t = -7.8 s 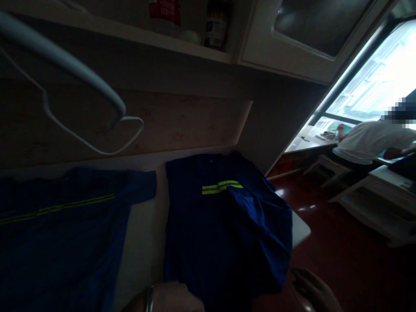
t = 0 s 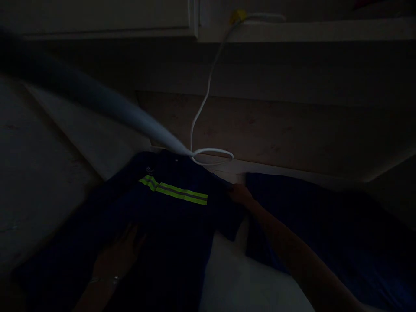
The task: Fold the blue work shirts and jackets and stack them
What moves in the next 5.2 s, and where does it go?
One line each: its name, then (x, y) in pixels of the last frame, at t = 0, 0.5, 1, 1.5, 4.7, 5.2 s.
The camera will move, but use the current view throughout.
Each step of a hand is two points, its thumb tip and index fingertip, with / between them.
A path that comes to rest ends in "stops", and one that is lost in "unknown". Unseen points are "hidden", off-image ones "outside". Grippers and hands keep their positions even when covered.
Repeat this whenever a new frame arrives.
blue short-sleeved shirt with reflective stripes: (156, 225) (167, 217) (167, 207) (165, 199) stops
blue work jacket with stripes and logo: (325, 238) (325, 238) (325, 238) (325, 238) (311, 298) (253, 310)
left hand: (138, 239)/(140, 234) (180, 163)/(171, 154) (173, 156)/(169, 158) (204, 179)/(199, 171) (228, 224)/(228, 215) unknown
right hand: (228, 190)/(228, 192) (226, 180)/(224, 180) (225, 175)/(228, 177) (240, 184)/(241, 181) outside outside

